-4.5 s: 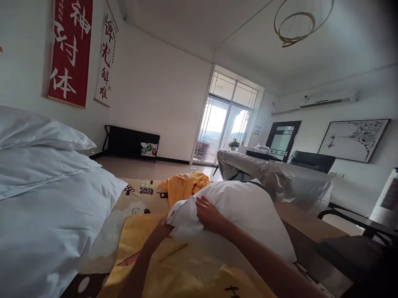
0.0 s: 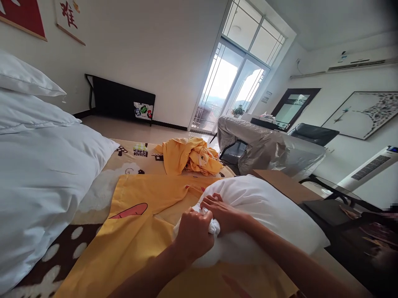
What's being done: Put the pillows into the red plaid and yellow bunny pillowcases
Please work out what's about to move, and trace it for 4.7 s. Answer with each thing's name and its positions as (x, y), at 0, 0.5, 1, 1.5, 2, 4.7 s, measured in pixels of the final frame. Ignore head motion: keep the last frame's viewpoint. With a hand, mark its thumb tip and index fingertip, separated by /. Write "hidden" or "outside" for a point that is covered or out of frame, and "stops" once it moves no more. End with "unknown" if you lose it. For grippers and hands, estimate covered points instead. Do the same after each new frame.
white pillow: (255, 215) (263, 207) (271, 199) (259, 207) (260, 208) (254, 203)
yellow bunny pillowcase: (159, 240) (167, 266) (182, 235) (176, 237) stops
left hand: (205, 229)/(208, 226) (186, 197)/(184, 208) (201, 258)/(204, 241) (177, 227)/(182, 234) (171, 203)/(172, 202) (177, 232)/(171, 231)

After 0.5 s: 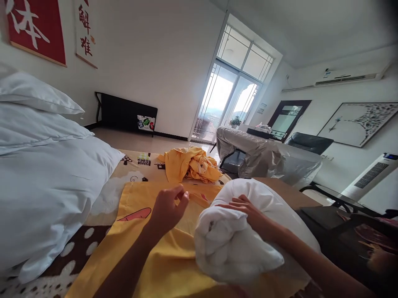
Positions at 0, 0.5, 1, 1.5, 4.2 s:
white pillow: (253, 207) (259, 199) (253, 209) (253, 209) (249, 206)
yellow bunny pillowcase: (171, 252) (183, 237) (179, 235) (178, 244) (181, 241)
left hand: (186, 195)/(185, 205) (201, 257)/(204, 242) (179, 225)/(183, 232) (173, 208)/(174, 207) (178, 232)/(173, 232)

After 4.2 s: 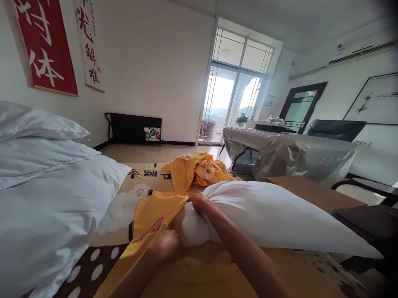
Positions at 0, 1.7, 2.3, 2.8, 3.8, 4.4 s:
white pillow: (264, 215) (268, 232) (263, 237) (270, 225) (257, 232) (242, 226)
yellow bunny pillowcase: (187, 261) (179, 276) (171, 286) (189, 260) (173, 242) (169, 230)
left hand: (184, 250)/(179, 250) (193, 233)/(192, 234) (188, 261)/(180, 264) (218, 227)/(217, 231) (224, 235)/(222, 241) (170, 270)/(164, 277)
right hand: (194, 211)/(191, 205) (177, 221)/(172, 212) (234, 272)/(209, 254) (212, 223)/(208, 221) (215, 241)/(217, 247) (198, 232)/(192, 229)

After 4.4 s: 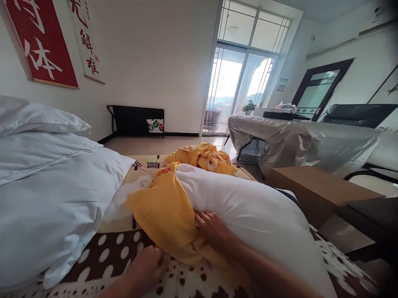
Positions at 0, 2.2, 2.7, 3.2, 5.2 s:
white pillow: (243, 217) hidden (214, 215) (208, 215) (215, 219)
yellow bunny pillowcase: (169, 219) hidden (154, 224) (148, 233) (160, 235)

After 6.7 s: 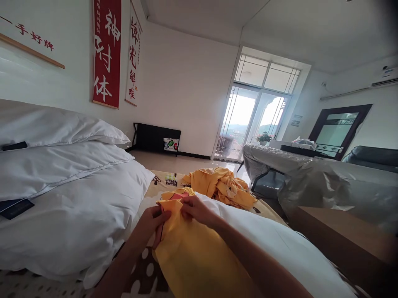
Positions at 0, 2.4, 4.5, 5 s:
white pillow: (261, 244) (269, 242) (275, 248) (276, 260)
yellow bunny pillowcase: (196, 252) (195, 240) (202, 258) (198, 254)
left hand: (172, 212)/(169, 220) (165, 220)/(156, 228) (160, 208)/(159, 213) unknown
right hand: (181, 203)/(181, 210) (179, 188)/(182, 194) (161, 217)/(171, 221) (171, 203)/(171, 209)

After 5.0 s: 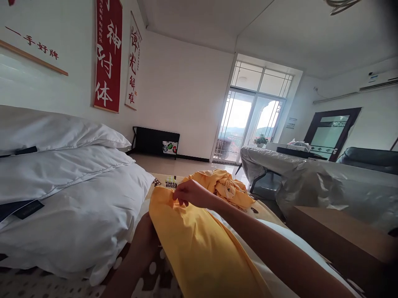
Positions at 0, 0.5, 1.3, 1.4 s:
white pillow: (267, 248) (263, 237) (269, 238) (268, 239)
right hand: (173, 201)/(174, 207) (171, 212)/(170, 214) (177, 196)/(178, 200) (175, 198)/(176, 202)

